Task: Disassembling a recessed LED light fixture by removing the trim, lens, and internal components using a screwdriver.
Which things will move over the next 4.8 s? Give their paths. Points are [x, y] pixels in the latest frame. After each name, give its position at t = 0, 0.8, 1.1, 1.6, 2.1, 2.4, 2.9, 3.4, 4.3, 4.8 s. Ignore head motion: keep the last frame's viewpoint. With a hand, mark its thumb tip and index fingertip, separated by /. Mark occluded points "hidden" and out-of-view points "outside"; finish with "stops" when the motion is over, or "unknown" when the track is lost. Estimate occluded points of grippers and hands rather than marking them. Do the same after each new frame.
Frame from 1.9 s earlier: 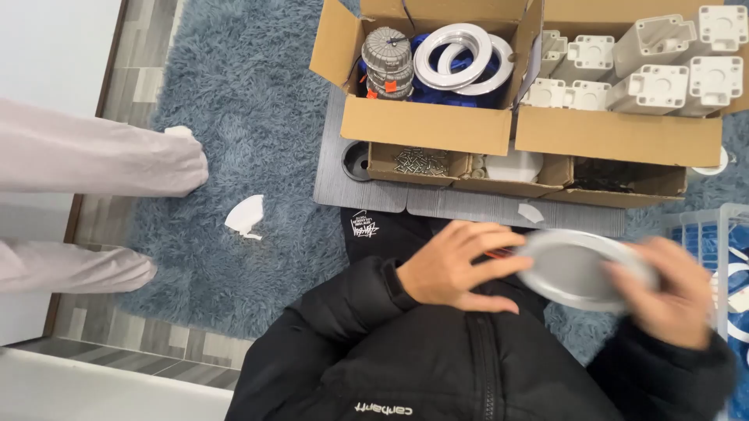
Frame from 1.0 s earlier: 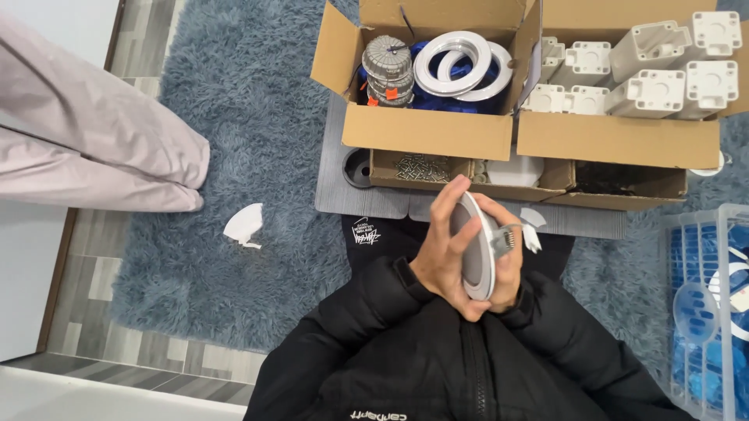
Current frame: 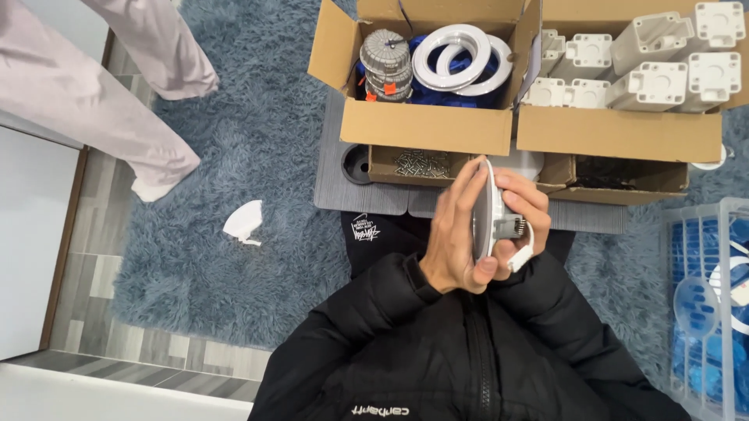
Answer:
white trim ring: [486, 216] [481, 219] [488, 215] [457, 205] [424, 232] [428, 224] [430, 215] [441, 215] [445, 229] [468, 206]
frosted round lens: [477, 220] [472, 220] [482, 218] [463, 206] [425, 230] [435, 231] [437, 229] [482, 241] [513, 168] [513, 168]
gray LED housing with wire: [504, 222] [497, 210] [509, 212] [500, 211] [596, 262] [618, 315] [586, 293] [593, 280] stops
left hand: [496, 265]/[482, 170] [504, 289]/[481, 192] [498, 267]/[488, 168] [427, 207]/[469, 174] [384, 213]/[412, 200] [402, 213]/[435, 198] [415, 208]/[433, 209] [438, 232]/[440, 194] [408, 219]/[433, 208] [423, 227]/[421, 188]
right hand: [503, 247]/[506, 194] [505, 221]/[485, 175] [499, 241]/[504, 177] [496, 247]/[510, 175] [659, 263]/[606, 203] [622, 294]/[601, 281] [587, 269]/[597, 275] [501, 243]/[498, 225] [480, 234]/[487, 207] [513, 241]/[507, 227]

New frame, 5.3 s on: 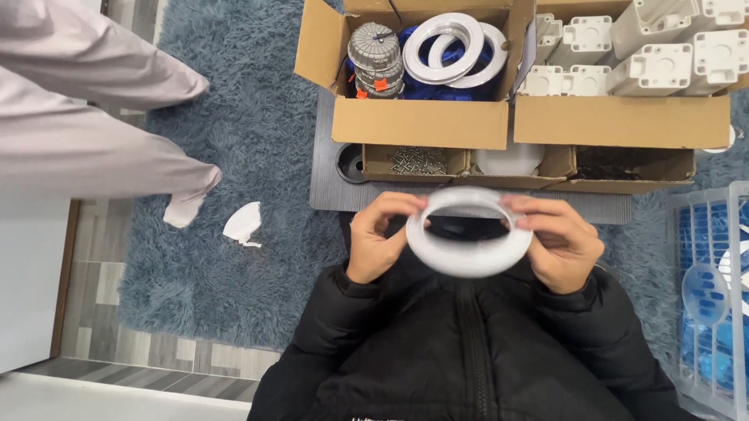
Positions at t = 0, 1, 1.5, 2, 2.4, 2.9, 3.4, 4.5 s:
white trim ring: [469, 232] [464, 236] [464, 250] [424, 60] [450, 43] [434, 59] stops
gray LED housing with wire: [596, 272] [596, 272] [596, 272] [596, 272] [596, 272] [586, 277] [598, 270] [430, 224]
orange-handled screwdriver: [504, 247] [504, 247] [498, 245] [491, 244] [492, 245] [484, 224] stops
left hand: [427, 222]/[418, 214] [428, 240]/[416, 232] [425, 242]/[413, 238] [402, 88]/[374, 44] [445, 65]/[434, 38] [471, 206]/[473, 192] [491, 247]/[496, 237] [432, 232]/[463, 207]
right hand: [504, 224]/[514, 222] [503, 239]/[513, 232] [499, 246]/[509, 239] [501, 253]/[494, 241] [484, 257]/[485, 239] [582, 256]/[620, 240] [577, 282]/[611, 258] [502, 273]/[498, 232]

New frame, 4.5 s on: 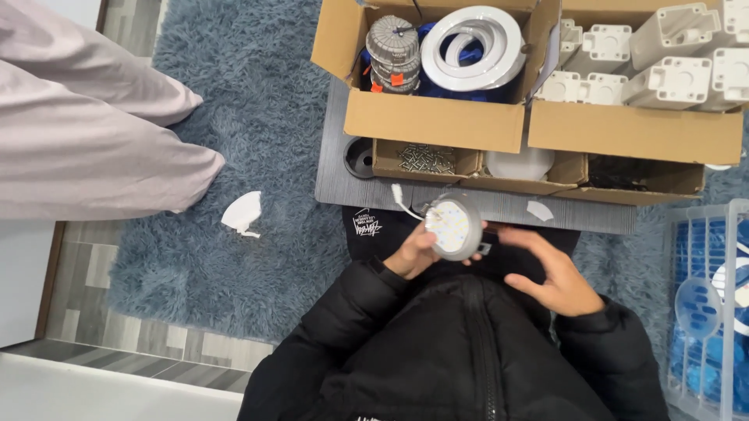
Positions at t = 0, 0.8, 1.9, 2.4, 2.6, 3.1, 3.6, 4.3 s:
gray LED housing with wire: [452, 227] [417, 207] [399, 202] [401, 202] [404, 201] [410, 209] [409, 206] [406, 204]
orange-handled screwdriver: [490, 232] [469, 234] [498, 240] [498, 239] [501, 236] [512, 242] stops
left hand: [437, 233]/[469, 210] [386, 193]/[440, 175] [376, 201]/[423, 169] [383, 210]/[420, 170] [396, 210]/[422, 173] [404, 213]/[425, 179] [394, 211]/[420, 175] [390, 211]/[418, 173]
right hand: [504, 278]/[502, 237] [475, 247]/[479, 232] [522, 262]/[517, 246] [521, 260]/[516, 246] [524, 258]/[517, 243] [526, 260]/[521, 241] [531, 254]/[525, 237] [528, 257]/[535, 248]

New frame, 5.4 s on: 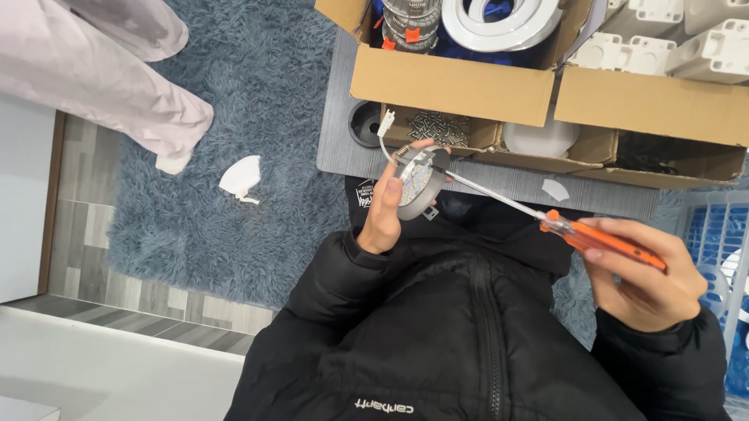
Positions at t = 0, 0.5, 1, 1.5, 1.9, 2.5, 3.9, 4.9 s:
gray LED housing with wire: [420, 182] [419, 180] [424, 184] [425, 185] [422, 182] [423, 186] [442, 190] [442, 191]
orange-handled screwdriver: [555, 222] [555, 221] [561, 226] [567, 219] [562, 218] [573, 220] [574, 233] [574, 230]
left hand: [399, 177]/[429, 142] [393, 177]/[428, 141] [396, 180]/[434, 144] [399, 180]/[435, 145] [396, 178]/[430, 142] [388, 179]/[434, 145] [426, 185]/[450, 153] [424, 187]/[450, 152]
right hand: [581, 239]/[586, 254] [575, 247]/[603, 245] [596, 251]/[642, 229] [586, 250]/[655, 239] [574, 247]/[645, 236] [602, 242]/[663, 244] [592, 260]/[677, 250] [589, 259]/[679, 245]

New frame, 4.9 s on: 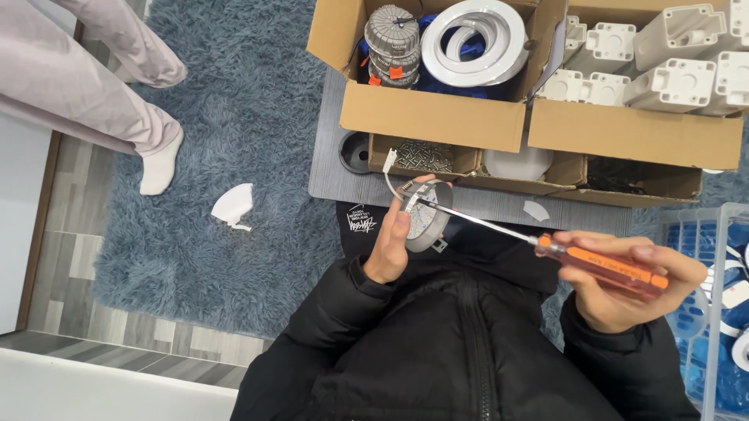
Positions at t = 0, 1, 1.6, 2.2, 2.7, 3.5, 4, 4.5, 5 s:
gray LED housing with wire: [426, 214] [407, 202] [412, 202] [418, 203] [417, 204] [407, 203] stops
orange-handled screwdriver: [548, 247] [524, 249] [528, 252] [535, 246] [534, 243] [540, 243] [544, 236] [538, 240] [537, 242]
left hand: [408, 211]/[432, 177] [376, 207]/[410, 165] [392, 209]/[410, 162] [398, 209]/[416, 166] [398, 209]/[416, 166] [379, 209]/[408, 166] [363, 203]/[403, 161] stops
right hand: [564, 274]/[640, 258] [552, 263]/[606, 257] [550, 276]/[607, 254] [558, 265]/[622, 243] [556, 262]/[620, 240] [565, 260]/[634, 248] [577, 249]/[635, 247] [570, 253]/[630, 250] [567, 253]/[629, 253]

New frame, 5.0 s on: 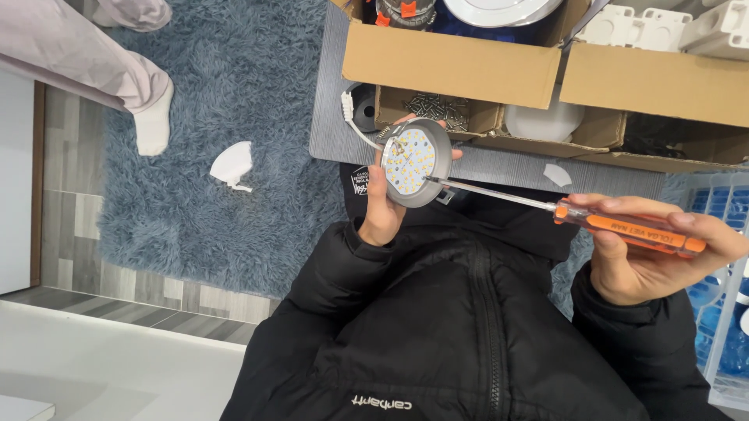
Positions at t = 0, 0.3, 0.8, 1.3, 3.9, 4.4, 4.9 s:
gray LED housing with wire: [415, 161] [412, 160] [425, 165] [429, 172] outside stops
orange-handled screwdriver: [565, 213] [562, 219] [572, 228] [577, 224] [573, 258] stops
left hand: [373, 167]/[416, 119] [374, 163]/[414, 119] [392, 160]/[432, 123] [401, 171]/[433, 130] [481, 163]/[500, 123] [476, 177]/[490, 142] [539, 244]/[560, 204]
right hand: [599, 226]/[676, 229] [595, 237]/[654, 240] [596, 246]/[656, 236] [584, 238]/[676, 215] unknown

